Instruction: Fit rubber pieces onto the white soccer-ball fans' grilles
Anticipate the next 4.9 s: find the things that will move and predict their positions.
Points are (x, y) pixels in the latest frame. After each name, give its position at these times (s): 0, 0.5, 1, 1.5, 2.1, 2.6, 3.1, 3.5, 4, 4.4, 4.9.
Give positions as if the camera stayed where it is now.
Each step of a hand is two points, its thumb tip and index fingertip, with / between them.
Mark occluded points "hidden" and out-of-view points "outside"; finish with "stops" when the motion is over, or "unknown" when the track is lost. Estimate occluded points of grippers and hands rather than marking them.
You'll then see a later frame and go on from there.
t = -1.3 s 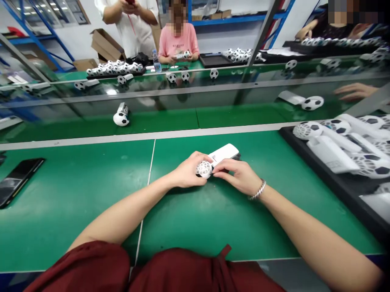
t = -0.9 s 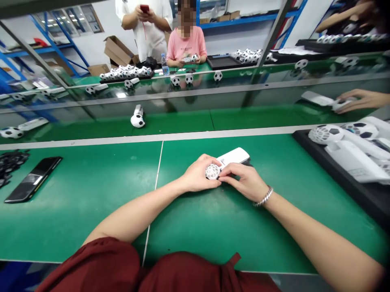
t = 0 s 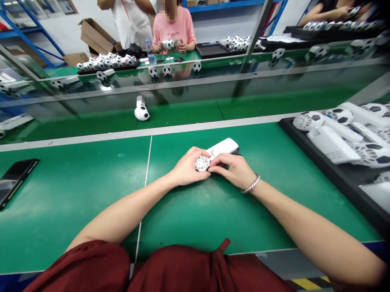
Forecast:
white soccer-ball handheld fan: (214, 155) (214, 154) (193, 143) (144, 102) (175, 103) stops
white soccer-ball handheld fan: (141, 109) (141, 109) (141, 109) (141, 109) (187, 99) (206, 151) (205, 163) (209, 164) (209, 162) (208, 161) (203, 158)
small black rubber piece: (208, 168) (209, 165) (190, 155) hidden hidden hidden hidden hidden hidden hidden hidden
small black rubber piece: hidden hidden hidden hidden hidden hidden hidden (231, 148) (214, 166) (211, 165) (203, 164)
left hand: (208, 174)/(212, 158) (209, 172)/(211, 159) (188, 158)/(191, 145) (148, 116)/(139, 108) (175, 114)/(180, 101) (217, 170)/(208, 147) (208, 171)/(204, 151) (207, 176)/(207, 151) (214, 172)/(208, 149) (214, 168)/(209, 150) (196, 162)/(208, 147)
right hand: (209, 168)/(211, 169) (209, 167)/(213, 162) (220, 156)/(224, 146) (245, 150)/(242, 144) (241, 146)/(235, 147) (237, 148)/(235, 150) (238, 144)/(234, 142) (232, 147)/(234, 148) (216, 166)/(218, 167) (212, 166)/(214, 153) (235, 149)/(235, 150)

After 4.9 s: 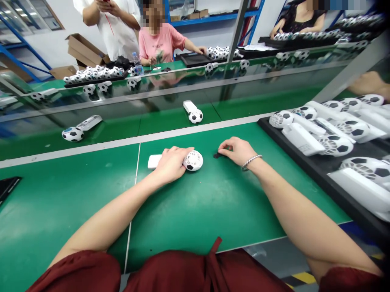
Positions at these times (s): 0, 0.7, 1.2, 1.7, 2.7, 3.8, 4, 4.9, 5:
white soccer-ball handheld fan: (182, 161) (183, 158) (182, 157) (182, 157) (185, 159) (190, 156) (190, 156) (189, 156) (193, 157)
small black rubber piece: (219, 152) (210, 152) (197, 166) (198, 165) (197, 171) (184, 172) (185, 172) hidden hidden
small black rubber piece: hidden hidden hidden hidden (222, 147) (197, 173) (195, 172) (191, 171) (188, 174)
left hand: (183, 165)/(194, 150) (180, 162)/(194, 147) (202, 173)/(195, 148) (201, 170)/(195, 149) (202, 179)/(199, 156) (196, 179)/(201, 159) (198, 179)/(201, 159) (195, 177)/(195, 159) (192, 178)/(197, 160)
right hand: (220, 150)/(220, 151) (214, 153)/(209, 154) (201, 165)/(197, 167) (199, 165)/(201, 164) (220, 147)/(221, 147) (198, 173)/(199, 173) (196, 172)/(199, 172) (226, 157)/(228, 156) (225, 157)/(227, 156)

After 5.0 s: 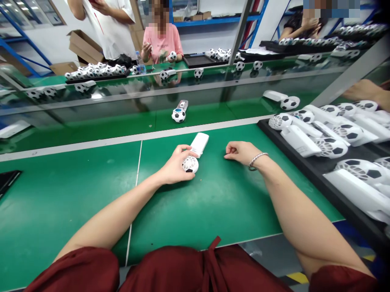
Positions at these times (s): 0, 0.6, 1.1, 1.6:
white soccer-ball handheld fan: (194, 155) (199, 156) (201, 157) (192, 143)
small black rubber piece: (225, 156) (200, 165) (197, 167) hidden
left hand: (193, 175)/(198, 158) (192, 174)/(196, 155) (197, 170)/(197, 156) (187, 155)/(187, 140)
right hand: (225, 156)/(226, 155) (202, 167)/(201, 166) (196, 166)/(199, 165) (197, 166)/(199, 158)

